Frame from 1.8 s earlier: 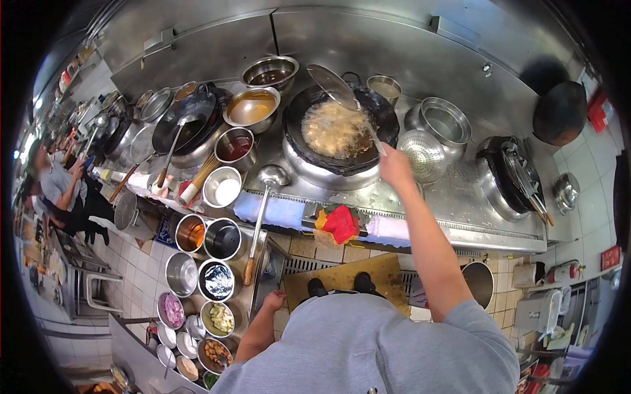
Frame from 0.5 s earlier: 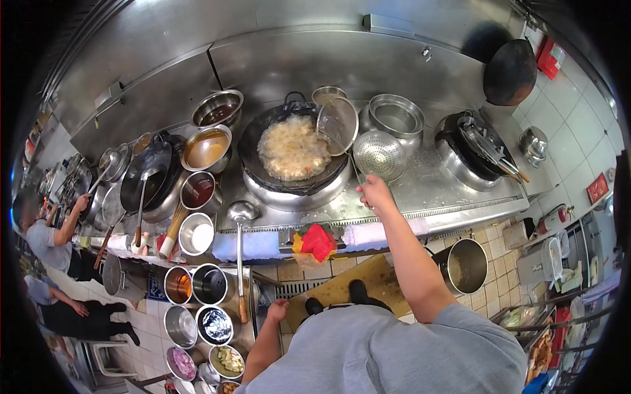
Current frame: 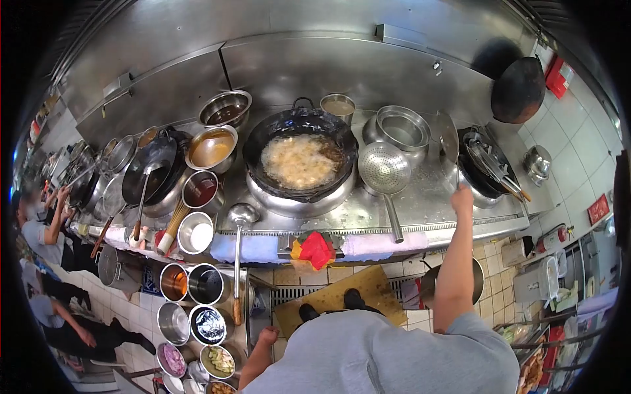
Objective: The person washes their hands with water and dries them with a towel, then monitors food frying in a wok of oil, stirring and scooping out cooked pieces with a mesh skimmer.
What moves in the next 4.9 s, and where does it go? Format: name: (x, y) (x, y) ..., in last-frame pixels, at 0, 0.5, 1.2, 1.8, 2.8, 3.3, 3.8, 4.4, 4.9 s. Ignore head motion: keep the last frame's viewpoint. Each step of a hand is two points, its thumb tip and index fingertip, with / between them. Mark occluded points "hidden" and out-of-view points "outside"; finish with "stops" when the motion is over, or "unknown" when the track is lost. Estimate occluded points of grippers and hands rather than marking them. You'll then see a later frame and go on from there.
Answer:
wire mesh skimmer: (449, 140) (340, 118) (315, 164) (446, 158) (312, 158) (301, 152) (316, 142) (326, 134) (327, 138)
batch of battered food pieces: (300, 162) (300, 162) (300, 162) (300, 162) (290, 162) (286, 164) (295, 164) (301, 162) (301, 162)
left hand: (279, 332)/(277, 330) (287, 311)/(284, 310) (280, 328)/(277, 326) (281, 313)/(279, 311) (281, 348)/(280, 349) (281, 317)/(280, 315) (279, 331)/(278, 329) (207, 381)/(190, 367) outside
right hand: (457, 193)/(457, 189) (417, 188)/(410, 182) (380, 219)/(374, 215) (457, 203)/(458, 197) (357, 189)/(355, 192) (361, 197)/(357, 198) (376, 193)/(370, 190) (377, 191)/(376, 183) (375, 199)/(374, 193)

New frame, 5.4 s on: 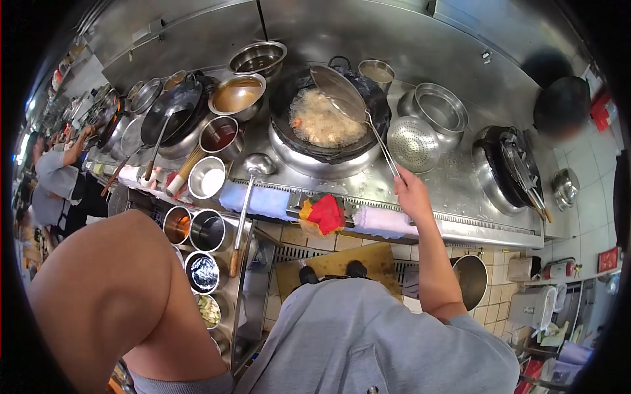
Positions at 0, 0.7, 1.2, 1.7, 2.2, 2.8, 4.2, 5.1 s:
wire mesh skimmer: (342, 96) (313, 97) (305, 99) (323, 101) (388, 98) (408, 96) (330, 122) (330, 122)
steel ladle with wooden handle: (248, 192) (248, 192) (248, 192) (248, 192) (248, 192) (248, 192) (265, 172) (435, 181)
orange-brown fried food piece: (297, 122) (297, 122) (279, 125) (292, 184) (292, 184) (308, 189) (406, 157) (406, 157)
left hand: outside outside outside (90, 299)/(86, 297) (288, 184)/(277, 182) (313, 190)/(305, 186) (293, 229)/(290, 222) (307, 229)/(299, 225)
right hand: (397, 179)/(396, 169) (353, 169)/(353, 161) (341, 167)/(338, 160) (367, 186)/(365, 177) (404, 196)/(404, 186) (430, 193)/(429, 183) (335, 248)/(332, 234) (449, 230)/(446, 226)

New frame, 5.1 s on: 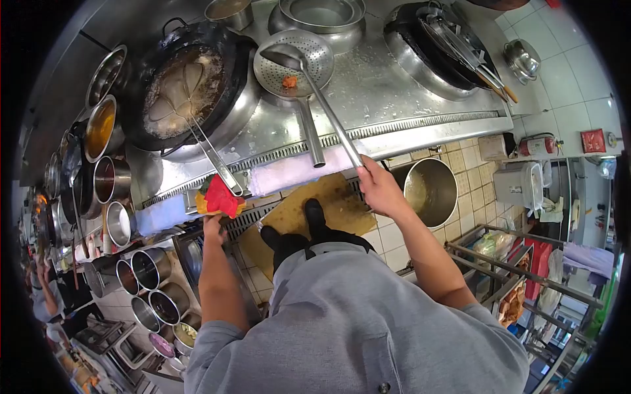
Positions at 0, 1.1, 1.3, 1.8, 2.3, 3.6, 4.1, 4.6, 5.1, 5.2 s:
wire mesh skimmer: (181, 97) (181, 97) (181, 97) (181, 97) (181, 97) (181, 97) (180, 93) outside (388, 45) (394, 58)
steel ladle with wooden handle: (322, 103) (329, 89) (332, 87) (325, 97) (325, 76) (165, 210) (151, 217) stops
orange-brown fried food piece: (290, 82) (290, 82) (297, 76) (299, 72) (297, 74) (286, 67) stops
left hand: (221, 215)/(214, 213) (315, 150)/(329, 165) (311, 136)/(325, 148) (313, 139)/(321, 146) (312, 139)/(320, 146) (188, 225)/(196, 220) (171, 257)/(166, 257) (224, 234)/(226, 229) (312, 147)/(325, 157) (311, 142)/(325, 151)
right hand: (361, 168)/(358, 159) (366, 154)/(365, 147) (359, 146)/(357, 141) (357, 153)/(358, 145) (365, 149)/(364, 140) (204, 245)/(193, 227) (223, 175)/(217, 147) (295, 113)/(295, 90) (419, 154)/(416, 149) (425, 167)/(423, 162)

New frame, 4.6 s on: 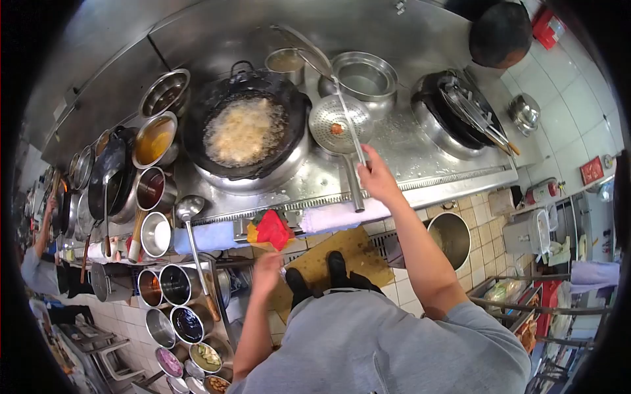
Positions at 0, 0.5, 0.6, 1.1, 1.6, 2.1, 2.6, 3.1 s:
wire mesh skimmer: (309, 52) (421, 116) (425, 127) (441, 135) (412, 152) (425, 132) (340, 83) (277, 82)
perforated steel strainer: (339, 126) (339, 126) (339, 126) (344, 124) (388, 126) (348, 122) (350, 141) (333, 132)
orange-brown fried food piece: (336, 128) (336, 128) (336, 128) (338, 129) (375, 126) (420, 119) (328, 71) (249, 105)
left hand: (277, 259)/(278, 257) (360, 195)/(368, 205) (359, 191)/(368, 200) (390, 172)/(391, 176) (357, 203)/(352, 198) (347, 186)/(345, 186) (366, 206)/(373, 213) (324, 251)/(321, 253)
right hand: (362, 163)/(362, 146) (443, 200)/(441, 196) (448, 210)/(446, 206) (456, 211)/(455, 204) (445, 221)/(442, 216) (455, 217)/(451, 209) (416, 168)/(409, 160) (334, 132)/(327, 129)

